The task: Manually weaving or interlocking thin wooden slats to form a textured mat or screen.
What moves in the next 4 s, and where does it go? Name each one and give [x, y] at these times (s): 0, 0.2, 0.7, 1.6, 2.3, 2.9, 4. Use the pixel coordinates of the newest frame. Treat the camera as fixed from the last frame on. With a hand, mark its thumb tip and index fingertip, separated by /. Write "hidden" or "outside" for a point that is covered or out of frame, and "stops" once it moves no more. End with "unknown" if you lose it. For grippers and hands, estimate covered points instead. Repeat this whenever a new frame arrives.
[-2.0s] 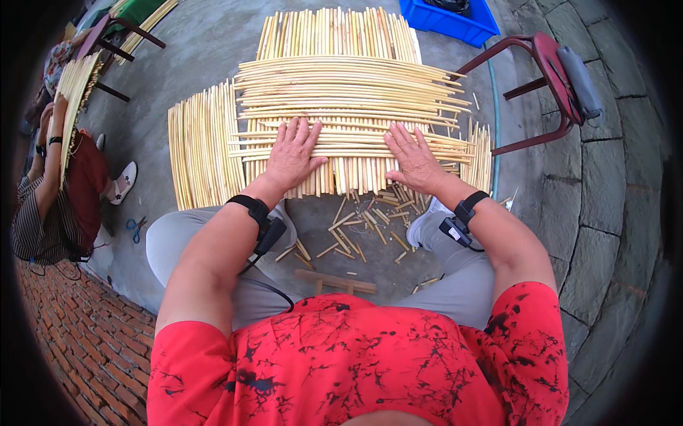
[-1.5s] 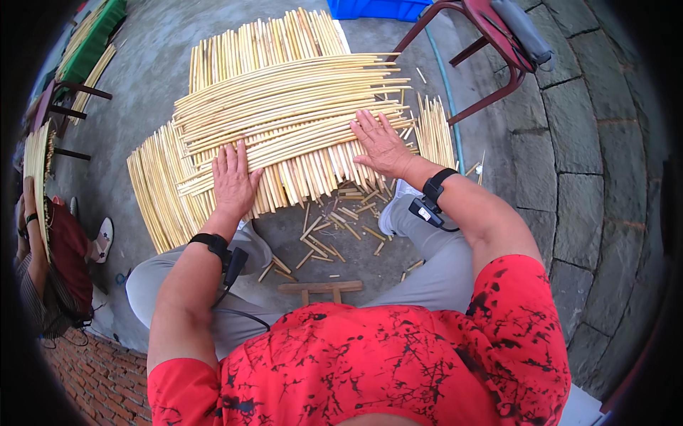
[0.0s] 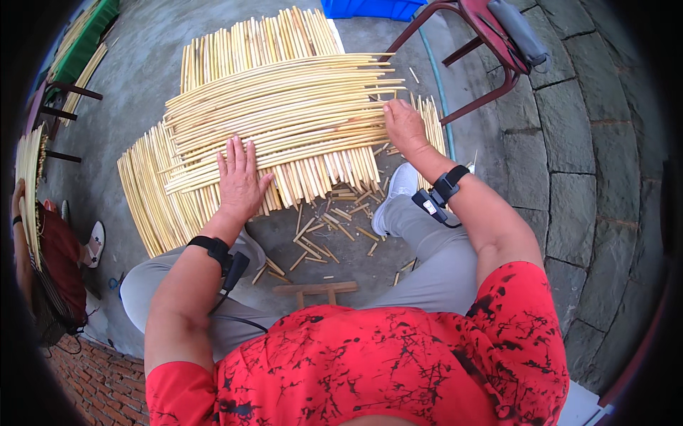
right hand: [380, 114]/[382, 101] [397, 119]/[397, 120] [390, 122]/[389, 115] [386, 128]/[386, 121] [376, 116]/[379, 124] [374, 121]/[374, 125] [378, 117]/[382, 123]

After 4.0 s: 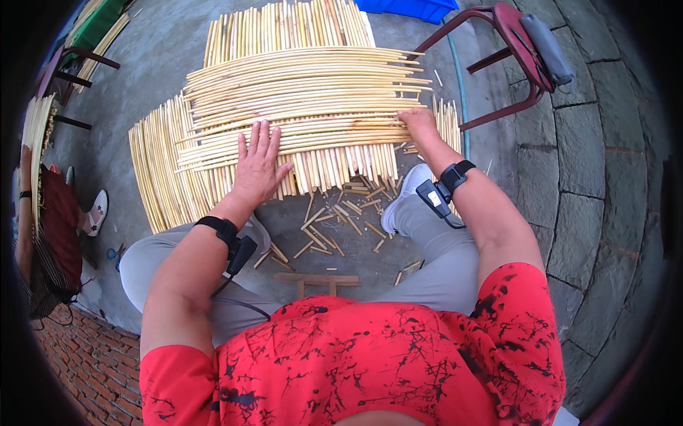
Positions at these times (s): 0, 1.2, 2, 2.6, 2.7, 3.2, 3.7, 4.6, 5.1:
long thin wooden stick: hidden [298, 143] [503, 141] [494, 243] [490, 234] [488, 231] [488, 231] hidden hidden
bunch of thin wooden sticks: hidden hidden hidden hidden hidden hidden hidden [450, 164] [518, 153]
right hand: [397, 113]/[400, 119] [397, 123]/[399, 125] [566, 188]/[562, 187] [499, 283]/[496, 284] [485, 271]/[482, 271] [456, 229]/[455, 227] [447, 199]/[458, 193] [461, 205]/[468, 206] [538, 233]/[541, 231]

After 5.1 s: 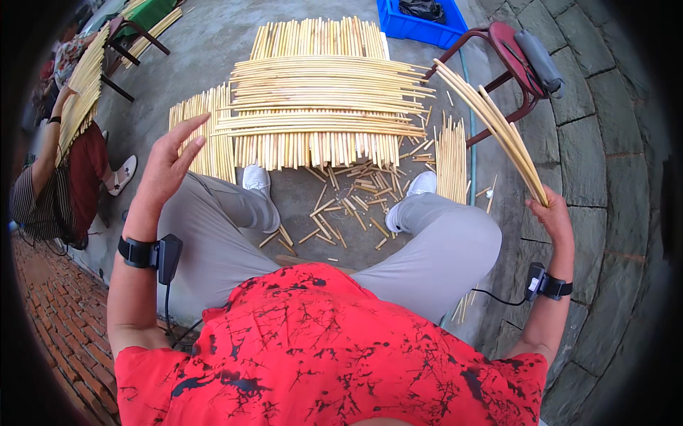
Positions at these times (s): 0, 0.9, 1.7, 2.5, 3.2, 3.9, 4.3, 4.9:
bunch of thin wooden sticks: [498, 126] [314, 148] [318, 131] [315, 134] [314, 138] [312, 138] [321, 134] [315, 130]
left hand: [202, 142]/[205, 117] [291, 166]/[295, 135] [283, 134]/[290, 111] [298, 140]/[293, 112] [304, 140]/[294, 111] [304, 140]/[292, 110] [311, 133]/[299, 103] unknown
right hand: [528, 201]/[531, 200] [326, 154]/[330, 139] [349, 130]/[343, 112] [333, 141]/[346, 112] [326, 117]/[337, 91] [320, 116]/[332, 90] [326, 109]/[339, 84] [318, 116]/[335, 89]

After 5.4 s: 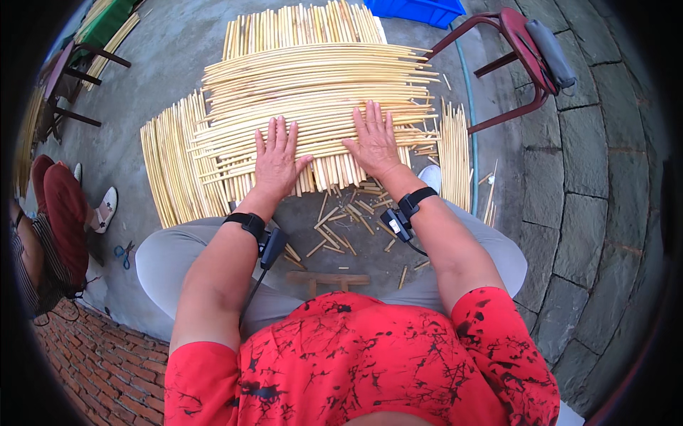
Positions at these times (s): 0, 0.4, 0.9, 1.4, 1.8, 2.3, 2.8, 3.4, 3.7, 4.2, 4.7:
left hand: [310, 156]/[293, 123] [323, 166]/[306, 131] [327, 177]/[315, 140] [330, 178]/[318, 141] [330, 181]/[319, 143] [256, 71]/[231, 54] [128, 100]/[135, 107] [138, 96]/[142, 103] [141, 94]/[146, 101] [144, 92]/[146, 103] [152, 85]/[154, 96]

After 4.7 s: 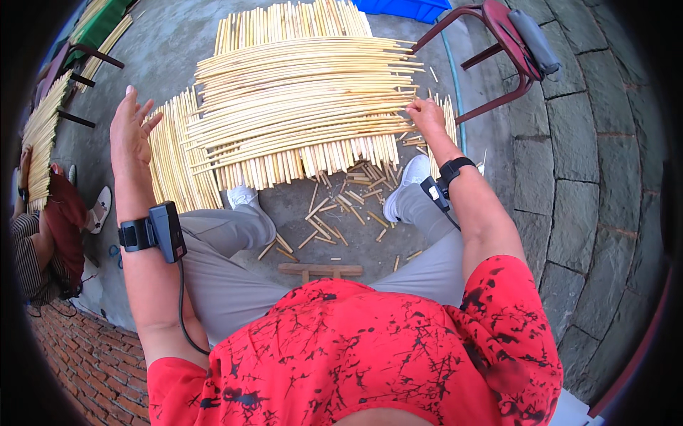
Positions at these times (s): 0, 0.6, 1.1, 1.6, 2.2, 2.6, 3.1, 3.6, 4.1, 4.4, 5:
right hand: [406, 109]/[409, 109] [404, 120]/[411, 121] [401, 125]/[408, 123] [400, 126]/[402, 122] [402, 125]/[404, 123] [399, 126]/[402, 124] [412, 116]/[415, 111] [422, 124]/[422, 119] [413, 119]/[415, 119] [404, 121]/[407, 119] [401, 126]/[409, 128]

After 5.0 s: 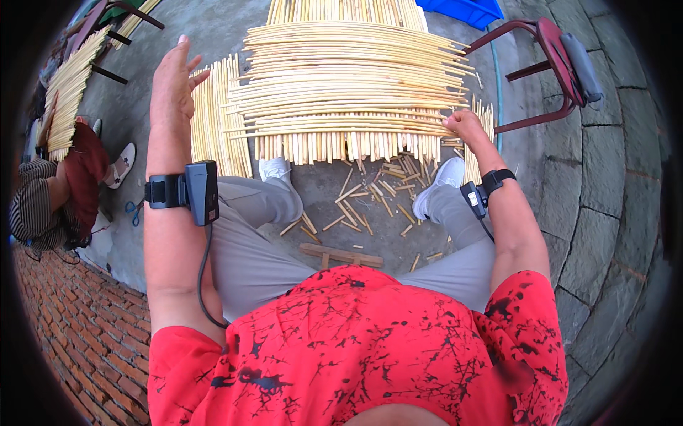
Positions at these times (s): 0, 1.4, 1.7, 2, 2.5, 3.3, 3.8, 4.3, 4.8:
long thin wooden stick: [344, 111] [356, 103] [517, 84] [521, 176] [516, 199] hidden hidden hidden hidden
left hand: [186, 35]/[184, 46] [191, 19]/[186, 35] [212, 17]/[199, 31] [195, 39]/[185, 49] [242, 58]/[239, 58] [291, 183]/[301, 139] unknown
right hand: [443, 123]/[450, 126] [475, 114]/[478, 116] [571, 160]/[569, 161] [530, 233]/[528, 234] [555, 155]/[547, 148] [441, 126]/[442, 121] [440, 129]/[440, 127] [434, 127]/[437, 123] [444, 124]/[445, 126]

